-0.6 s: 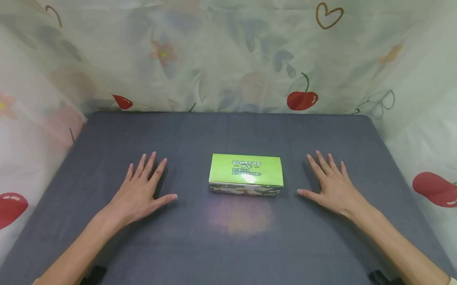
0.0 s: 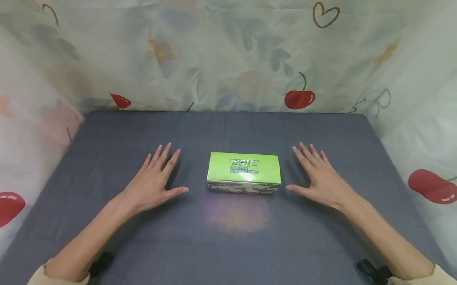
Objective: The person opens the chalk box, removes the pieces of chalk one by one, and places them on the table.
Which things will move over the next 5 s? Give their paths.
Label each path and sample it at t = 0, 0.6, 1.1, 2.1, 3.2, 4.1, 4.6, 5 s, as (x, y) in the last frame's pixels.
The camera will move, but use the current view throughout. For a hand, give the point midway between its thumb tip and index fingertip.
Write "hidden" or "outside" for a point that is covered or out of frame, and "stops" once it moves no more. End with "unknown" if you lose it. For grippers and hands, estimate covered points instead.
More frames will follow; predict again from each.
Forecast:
left hand: (185, 168) (202, 168) (210, 166) (215, 167) unknown
right hand: (288, 167) (274, 168) (264, 166) (261, 168) (264, 167) (267, 165) (274, 164) (280, 164)

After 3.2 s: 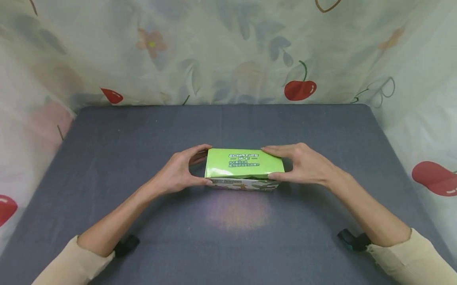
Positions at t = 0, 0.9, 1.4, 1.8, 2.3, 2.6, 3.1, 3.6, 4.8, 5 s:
right hand: (264, 163) (268, 161) (274, 159) (281, 159) (284, 154) (284, 150) (280, 151) (274, 158) (271, 161) (271, 160)

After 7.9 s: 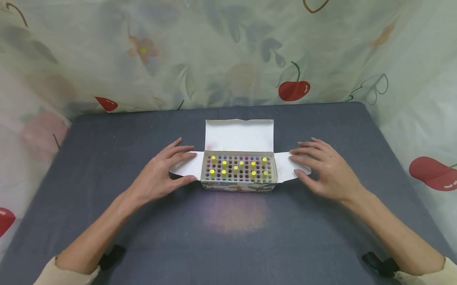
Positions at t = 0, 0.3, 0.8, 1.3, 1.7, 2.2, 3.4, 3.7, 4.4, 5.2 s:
left hand: (197, 166) (199, 167) (202, 168) (204, 168) (208, 167) (207, 164) (211, 164) stops
right hand: (290, 164) (288, 165) (283, 168) (278, 168) (275, 168) (277, 165) (260, 160) (260, 160) (260, 155) (263, 146)

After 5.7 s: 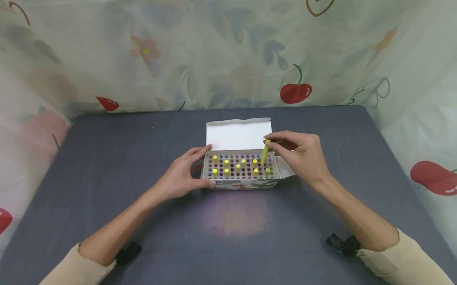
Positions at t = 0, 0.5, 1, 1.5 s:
yellow chalk stick: (266, 153) (260, 162) (252, 178) (245, 191)
right hand: (265, 144) (259, 152) (251, 166) (244, 178)

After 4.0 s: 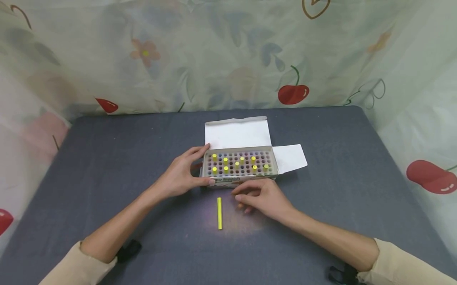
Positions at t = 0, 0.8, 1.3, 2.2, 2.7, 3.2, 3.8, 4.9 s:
yellow chalk stick: (266, 167) (266, 167) (266, 167) (266, 167) (266, 167) (265, 167) (266, 166) (270, 158)
right hand: (234, 195) (247, 181) (260, 169) (267, 166) (263, 169) (262, 168) (263, 166) (270, 148)

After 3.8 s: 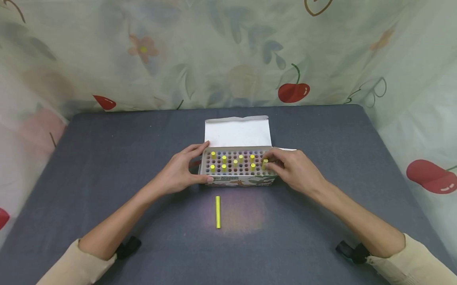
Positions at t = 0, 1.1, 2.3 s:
yellow chalk stick: (265, 165) (269, 156) (253, 183)
right hand: (262, 164) (269, 146) (249, 170)

